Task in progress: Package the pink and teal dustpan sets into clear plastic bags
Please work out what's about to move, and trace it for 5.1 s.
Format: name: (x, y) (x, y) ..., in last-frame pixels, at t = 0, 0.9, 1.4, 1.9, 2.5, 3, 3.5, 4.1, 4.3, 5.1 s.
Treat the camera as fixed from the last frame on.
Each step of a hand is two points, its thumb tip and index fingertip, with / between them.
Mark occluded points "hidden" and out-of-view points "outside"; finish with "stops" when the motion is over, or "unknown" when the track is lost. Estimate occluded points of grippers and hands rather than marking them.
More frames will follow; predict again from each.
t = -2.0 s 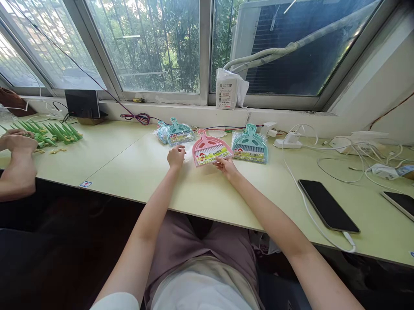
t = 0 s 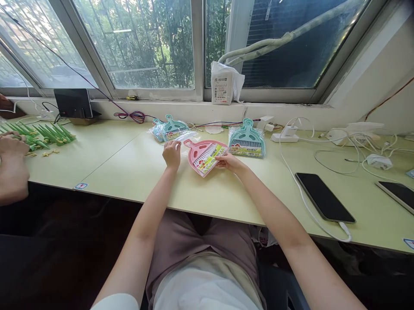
pink dustpan and brush set: (205, 157) (204, 158) (205, 160) (207, 156) (203, 162) (218, 155) (212, 159) (206, 159) (207, 155) (208, 144)
clear plastic bag: (185, 138) (184, 133) (174, 134) (181, 145) (186, 144) (180, 146) (182, 148) (191, 142) (196, 142) (205, 131)
left hand: (179, 144)/(181, 144) (181, 142)/(182, 140) (168, 141)/(170, 139) (185, 153)/(179, 142) (189, 154)/(182, 139) (190, 154)/(176, 142) (190, 154)/(186, 145) (189, 148)/(192, 143) (193, 149)/(196, 143) (175, 136)/(170, 133)
right hand: (213, 159)/(214, 157) (212, 160)/(212, 158) (214, 161)/(214, 158) (216, 157)/(216, 155) (212, 162)/(212, 159) (228, 155)/(227, 151) (221, 158)/(220, 156) (214, 159)/(214, 157) (212, 157)/(214, 155) (214, 153)/(214, 152)

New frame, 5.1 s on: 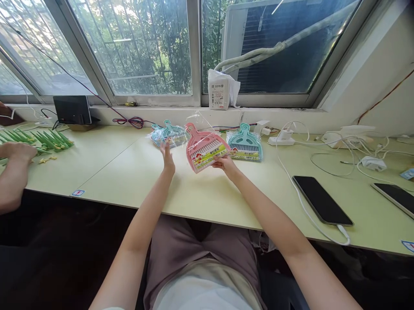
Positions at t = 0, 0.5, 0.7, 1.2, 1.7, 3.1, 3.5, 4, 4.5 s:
pink dustpan and brush set: (206, 149) (208, 148) (208, 147) (206, 153) (206, 150) (209, 142) (209, 142) (198, 151) (204, 143)
clear plastic bag: (203, 136) (206, 139) (207, 138) (203, 143) (203, 140) (210, 133) (211, 133) (198, 139) (204, 136)
left hand: (173, 141)/(169, 138) (195, 151)/(201, 151) (197, 153)/(201, 151) (190, 149)/(189, 143) (187, 146)/(192, 145) (199, 161)/(198, 146) (164, 140)/(164, 129) unknown
right hand: (212, 157)/(213, 156) (212, 156)/(213, 155) (213, 155)/(214, 154) (211, 157)/(214, 155) (213, 156)/(214, 155) (216, 151)/(216, 149) (216, 151)/(217, 149) (208, 158)/(208, 157) (212, 152)/(212, 151)

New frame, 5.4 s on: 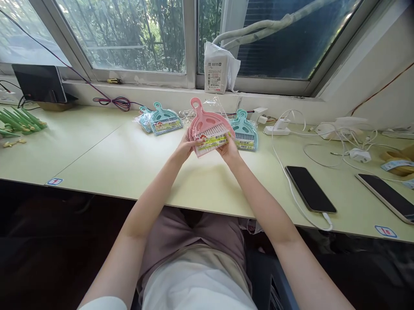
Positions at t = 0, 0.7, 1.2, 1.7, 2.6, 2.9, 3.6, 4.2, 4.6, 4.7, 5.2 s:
left hand: (204, 142)/(199, 122) (202, 141)/(195, 122) (204, 140)/(196, 122) (204, 143)/(196, 123) (204, 142)/(196, 122) (202, 143)/(194, 123) (202, 142)/(195, 124) (215, 148)/(218, 141) (201, 132)/(203, 128) (199, 132)/(199, 125) (203, 137)/(197, 124)
right hand: (225, 134)/(221, 134) (221, 136)/(222, 133) (222, 137)/(223, 129) (219, 135)/(223, 132) (218, 136)/(222, 133) (218, 136)/(222, 132) (214, 139)/(218, 136) (222, 137)/(227, 135) (220, 140)/(225, 135) (218, 140)/(223, 135) (217, 143)/(220, 137)

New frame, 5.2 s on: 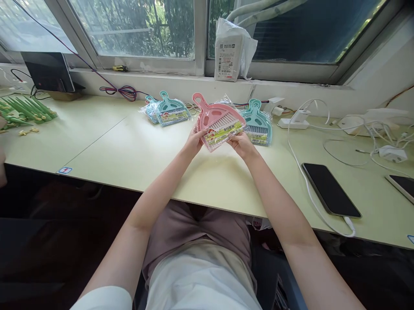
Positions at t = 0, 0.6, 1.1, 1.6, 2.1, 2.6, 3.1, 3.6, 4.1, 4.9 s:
left hand: (211, 127)/(206, 112) (214, 135)/(208, 114) (215, 136)/(206, 113) (213, 136)/(207, 115) (214, 136)/(206, 120) (214, 127)/(209, 121) (216, 129)/(214, 124) (218, 131)/(215, 128) stops
right hand: (227, 135)/(230, 127) (228, 132)/(230, 126) (228, 132)/(231, 127) (227, 132)/(230, 128) (225, 133)/(230, 130) (227, 127)/(232, 125) (228, 125)/(232, 122) (229, 127)/(233, 124) stops

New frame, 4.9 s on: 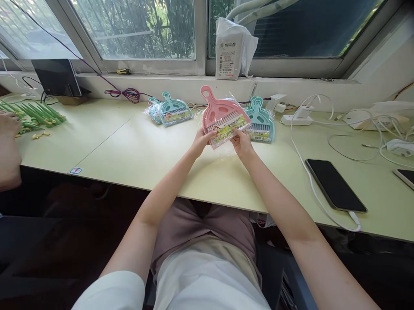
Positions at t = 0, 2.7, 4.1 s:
pink dustpan and brush set: (224, 121) (206, 130) (211, 127)
clear plastic bag: (224, 121) (206, 130) (211, 127)
left hand: (219, 133)/(218, 129) (195, 137)/(198, 134) (201, 140)/(204, 133)
right hand: (231, 129)/(234, 127) (222, 132)/(221, 133) (225, 129)/(230, 120)

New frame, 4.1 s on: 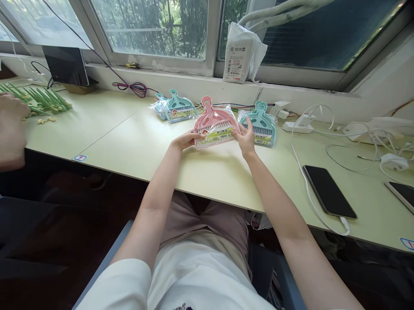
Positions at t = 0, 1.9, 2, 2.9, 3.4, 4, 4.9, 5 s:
pink dustpan and brush set: (215, 126) (224, 113) (226, 114) (221, 119) (223, 119) (226, 120) (236, 116) (249, 121)
clear plastic bag: (215, 126) (224, 113) (226, 114) (221, 119) (223, 119) (226, 120) (236, 116) (249, 121)
left hand: (205, 138)/(208, 132) (206, 120)/(208, 119) (206, 120)/(209, 120) (220, 130)/(199, 111) (218, 131)/(203, 113) (207, 131)/(211, 112) (217, 126)/(216, 109) (231, 128)/(230, 111)

